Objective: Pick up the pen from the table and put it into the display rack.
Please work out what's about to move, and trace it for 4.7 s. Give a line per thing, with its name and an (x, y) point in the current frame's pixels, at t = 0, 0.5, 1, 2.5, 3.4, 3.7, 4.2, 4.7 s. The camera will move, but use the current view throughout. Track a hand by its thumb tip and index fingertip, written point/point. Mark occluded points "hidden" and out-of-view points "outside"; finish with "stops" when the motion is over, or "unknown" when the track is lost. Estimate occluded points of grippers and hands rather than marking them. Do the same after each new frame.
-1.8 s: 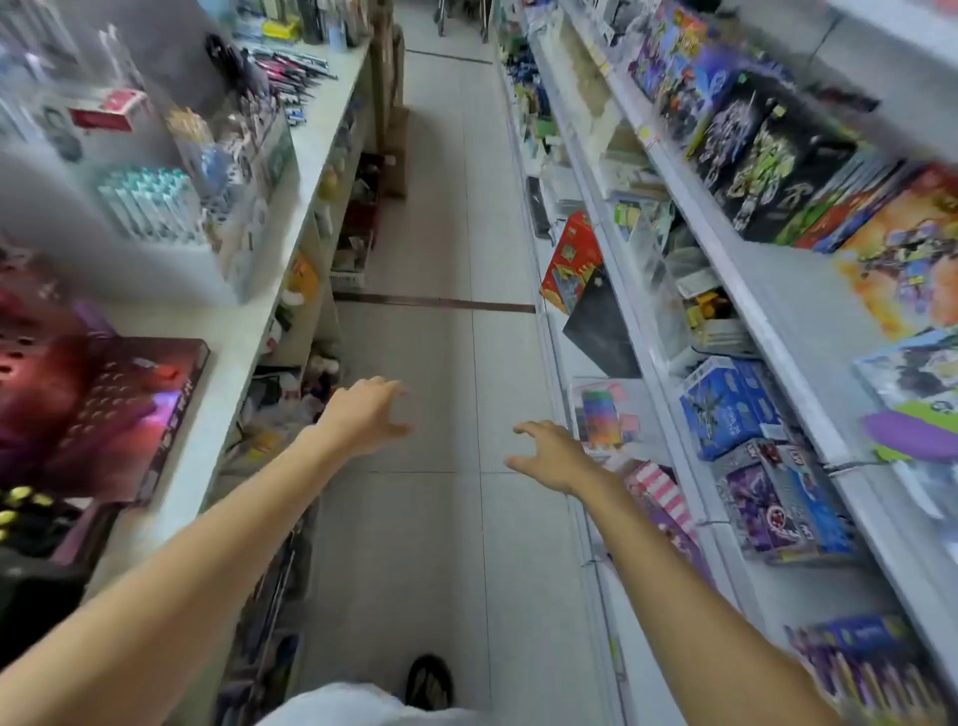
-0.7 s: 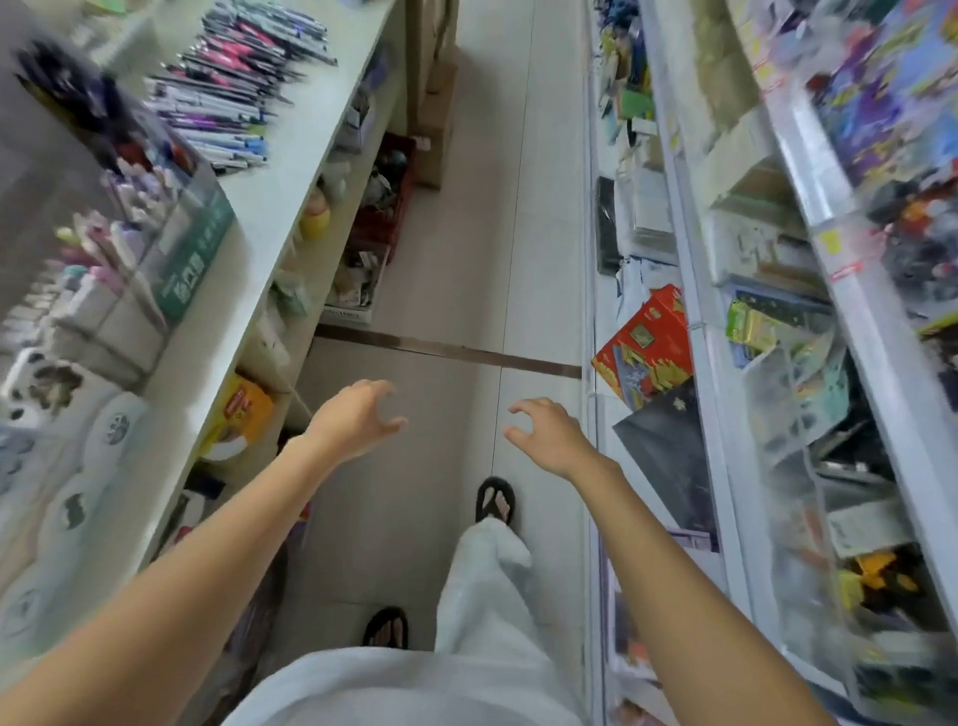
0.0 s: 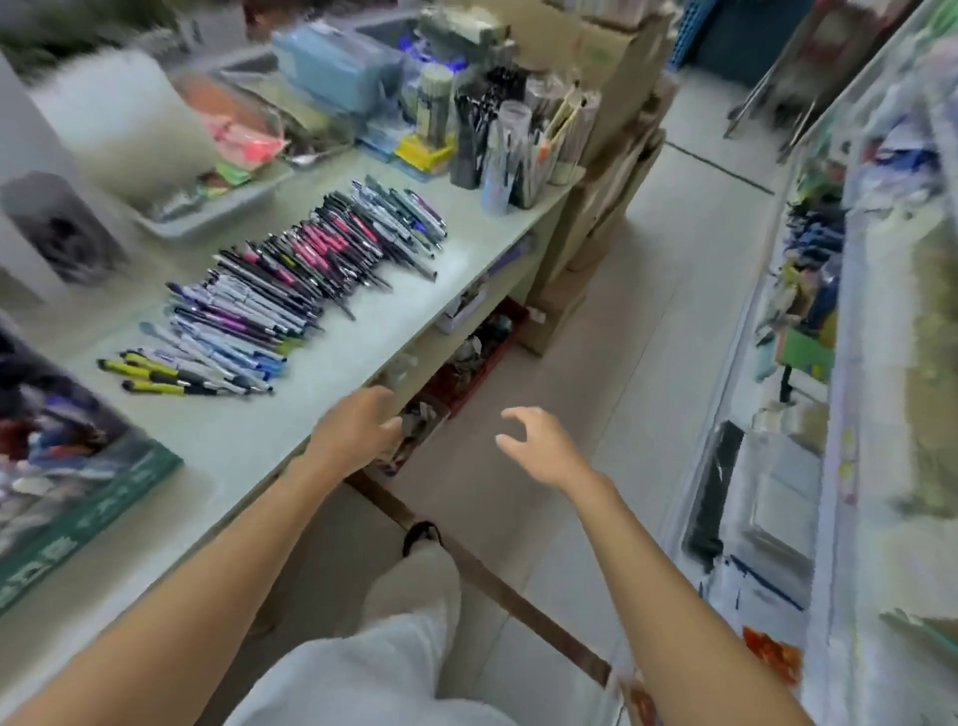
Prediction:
pile of assorted pens: (292, 277) (292, 277) (306, 270) (328, 258) (320, 256) (321, 256) (330, 262) (336, 245)
bunch of white pens with blue clips: (202, 356) (202, 356) (188, 339) (272, 268) (272, 298) (270, 301) (265, 304) (261, 300)
bunch of yellow and black pens: (153, 376) (153, 376) (133, 359) (232, 283) (225, 307) (224, 311) (223, 313) (234, 304)
left hand: (400, 416)/(394, 398) (292, 288)/(294, 278) (206, 327)/(141, 356) (300, 250)/(238, 289) (254, 292)/(192, 310) (252, 287)/(190, 324) (275, 293)/(230, 332) (268, 298)/(249, 313)
right hand: (499, 436)/(503, 414) (419, 256)/(417, 239) (375, 214)/(396, 187) (341, 230)/(358, 199) (324, 204)/(326, 165) (294, 212)/(289, 170) (292, 256)/(271, 212) (292, 258)/(272, 214)

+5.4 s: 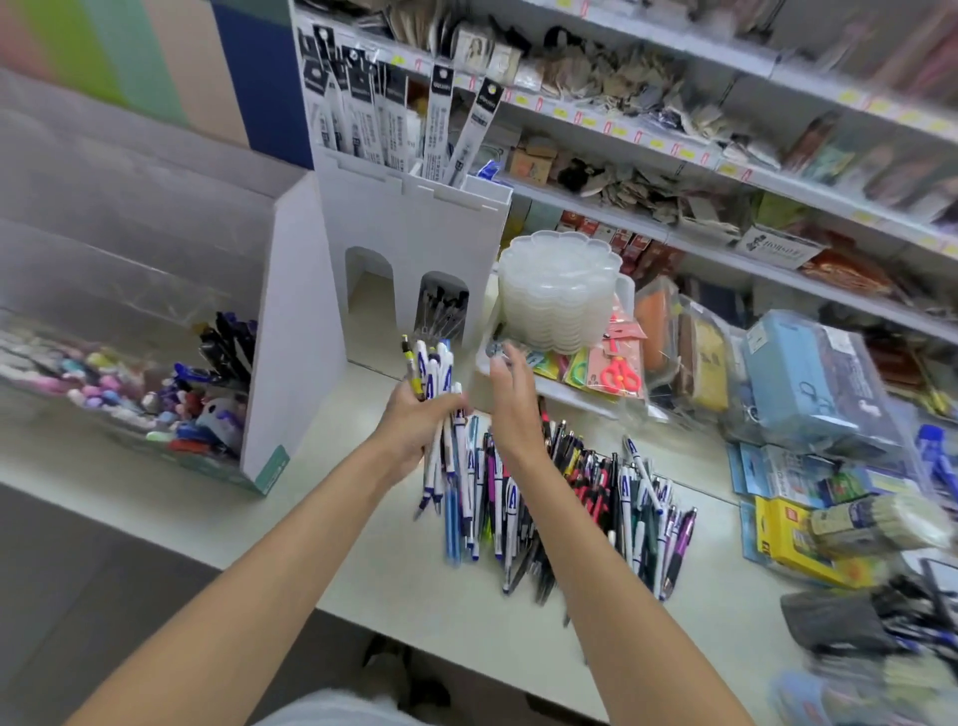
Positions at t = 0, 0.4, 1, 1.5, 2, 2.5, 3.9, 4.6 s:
bunch of white pens with blue clips: (439, 412) (420, 362) (8, 91) outside outside outside outside outside
bunch of yellow and black pens: (415, 389) (391, 355) (69, 106) outside outside outside outside outside
translucent blue pen: hidden (425, 316) (121, 112) outside outside outside outside outside
left hand: (471, 405)/(458, 391) (458, 386)/(449, 361) (122, 160)/(154, 134) outside/(3, 107) outside outside outside outside
right hand: (495, 356)/(503, 344) (449, 389)/(422, 381) (115, 80)/(186, 1) outside outside outside outside outside

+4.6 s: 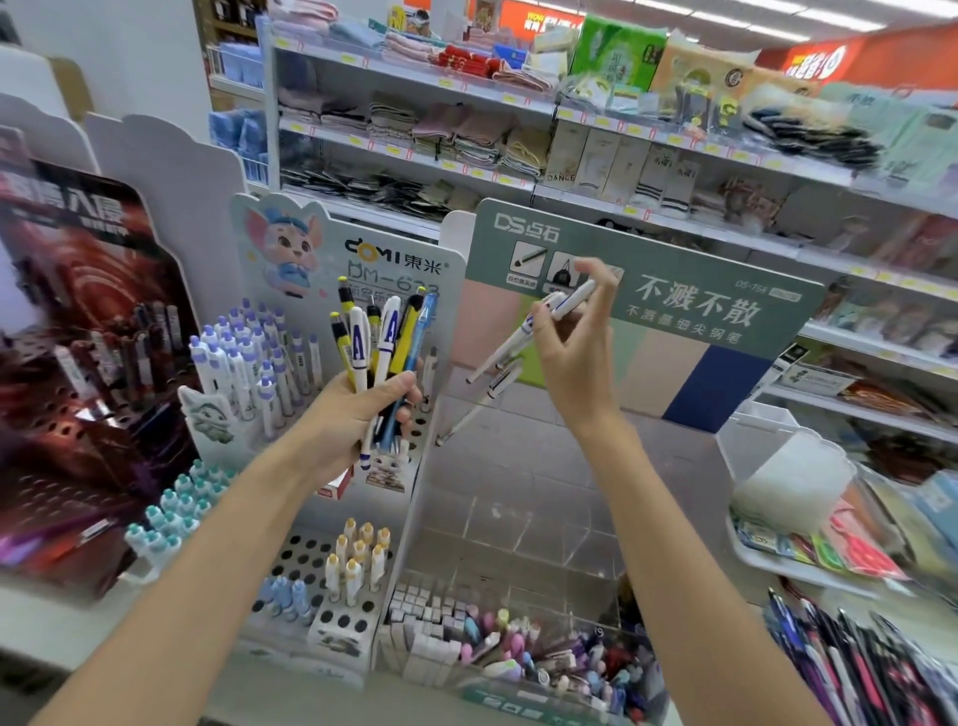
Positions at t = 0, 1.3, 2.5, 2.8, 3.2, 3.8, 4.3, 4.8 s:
bunch of white pens with blue clips: (374, 359) (459, 357) (502, 380) (489, 388) stops
bunch of yellow and black pens: (377, 367) (460, 369) (392, 363) (417, 361) (482, 372) (503, 372) (423, 357) (439, 364)
translucent blue pen: (410, 359) (489, 379) (427, 367) (448, 377) (502, 398) (526, 403) (470, 352) (504, 371)
left hand: (410, 377)/(424, 376) (485, 400)/(490, 406) (428, 383)/(436, 395) (447, 389)/(461, 398) (517, 418)/(513, 408) (537, 414)/(524, 412) (459, 373)/(468, 363) (490, 416)/(498, 381)
right hand: (542, 306)/(568, 270) (560, 245)/(545, 253) (534, 321)/(524, 343) (491, 357)/(513, 330) (520, 335)/(504, 332) (537, 334)/(527, 323) (650, 315)/(640, 306) (573, 352)/(579, 314)

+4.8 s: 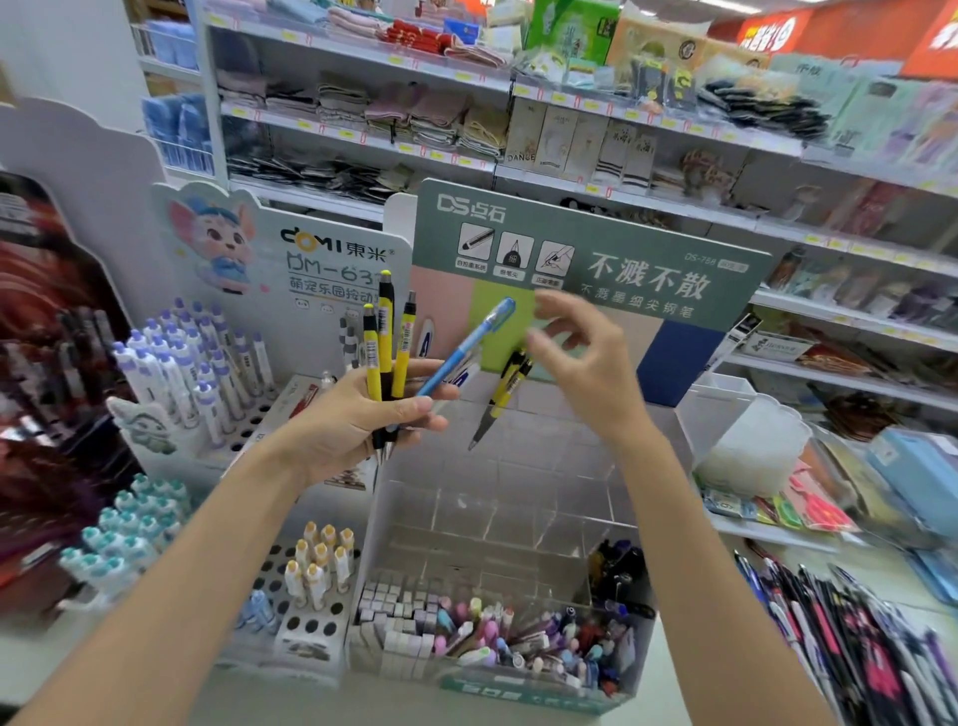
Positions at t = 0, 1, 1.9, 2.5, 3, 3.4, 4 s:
bunch of yellow and black pens: (386, 356) (488, 359) (493, 399) (500, 393) stops
translucent blue pen: (457, 359) (502, 389) (433, 341) (621, 348) (540, 413) stops
pair of white pens with blue clips: hidden hidden hidden hidden hidden (843, 682) (782, 645)
bunch of translucent blue pens: hidden hidden hidden hidden hidden (833, 697) (764, 644)
left hand: (438, 407)/(451, 370) (462, 414)/(471, 415) (408, 374)/(427, 355) (459, 387)/(469, 374) (557, 420)/(568, 419) (794, 579)/(792, 571) (799, 647)/(709, 627)
right hand: (526, 335)/(530, 296) (515, 332)/(509, 326) (510, 355)/(519, 342) (657, 333)/(677, 303) (715, 414)/(718, 385) (867, 569)/(852, 552) (836, 637)/(833, 595)

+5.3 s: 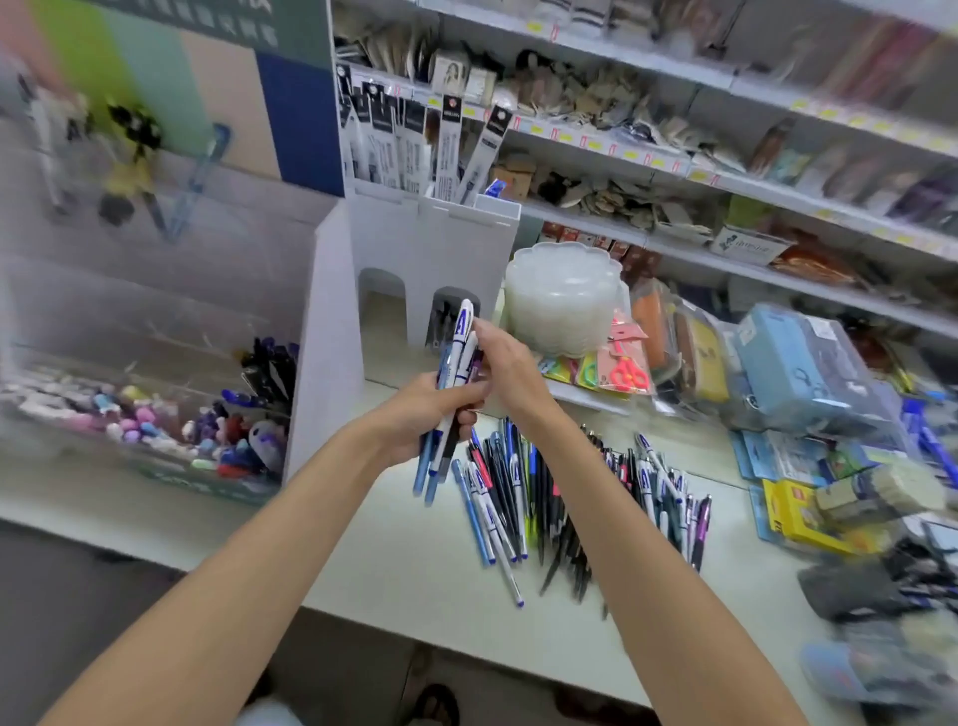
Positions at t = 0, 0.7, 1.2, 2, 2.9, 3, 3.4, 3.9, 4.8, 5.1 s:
pair of white pens with blue clips: (460, 359) (95, 136) outside outside (53, 133) (58, 142) stops
bunch of translucent blue pens: (439, 419) (34, 127) outside outside outside outside outside (23, 106) (147, 168) (158, 171)
pair of purple and black pens: (455, 412) (139, 150) outside outside (10, 101) (38, 106) (228, 99) (247, 205) stops
purple and black pen: hidden hidden hidden outside outside (17, 86) (33, 92) (68, 126) (71, 156) (68, 150)
left hand: (493, 387)/(486, 390) (138, 195)/(157, 185) outside outside outside/(24, 103) (23, 108)/(56, 115) (21, 91)/(72, 143) (34, 128)/(100, 158) (36, 153)/(57, 149) (63, 150)/(70, 153)
right hand: (479, 327)/(456, 343) (175, 191)/(119, 173) outside (34, 7)/outside (13, 46)/(35, 3) (31, 52)/(49, 3) (247, 67)/(276, 26) (157, 97)/(186, 43) (166, 130)/(199, 119) (47, 90)/(62, 48)

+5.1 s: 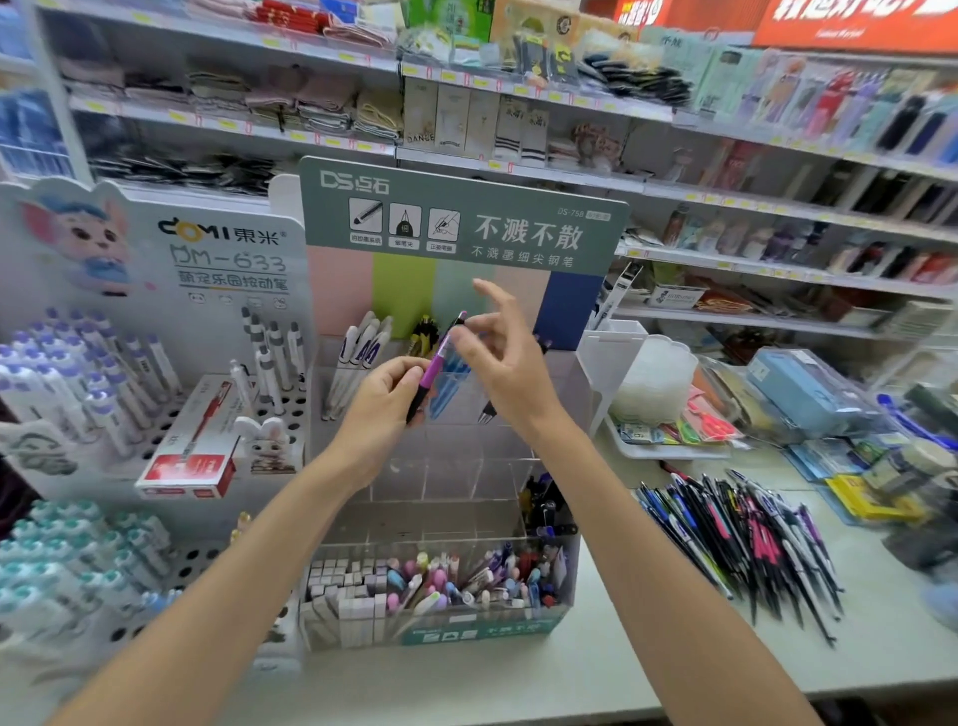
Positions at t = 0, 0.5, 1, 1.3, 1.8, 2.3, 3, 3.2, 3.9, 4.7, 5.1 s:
purple and black pen: (436, 367) (550, 324) (521, 369) stops
bunch of black, blue, pink and white pens: hidden hidden (665, 541) (665, 541) (661, 564) (650, 563) (658, 534) (653, 537) (721, 488) (714, 419) (714, 431)
left hand: (418, 366)/(440, 369) (445, 371)/(454, 372) (511, 431)/(516, 433) (658, 493)/(659, 497) (684, 576)/(630, 555) (656, 545)/(627, 551) (687, 526)/(659, 534) (678, 532)/(668, 530) (752, 485)/(746, 481) (765, 434)/(760, 423) (751, 453)/(738, 448)
right hand: (459, 331)/(463, 299) (574, 307)/(582, 286) (621, 405)/(625, 380) (723, 508)/(716, 491) (771, 513)/(756, 498) (756, 506)/(738, 494) (727, 504)/(710, 485) (732, 501)/(712, 483) (706, 428)/(689, 423) (731, 436)/(703, 439) (731, 400)/(704, 370)

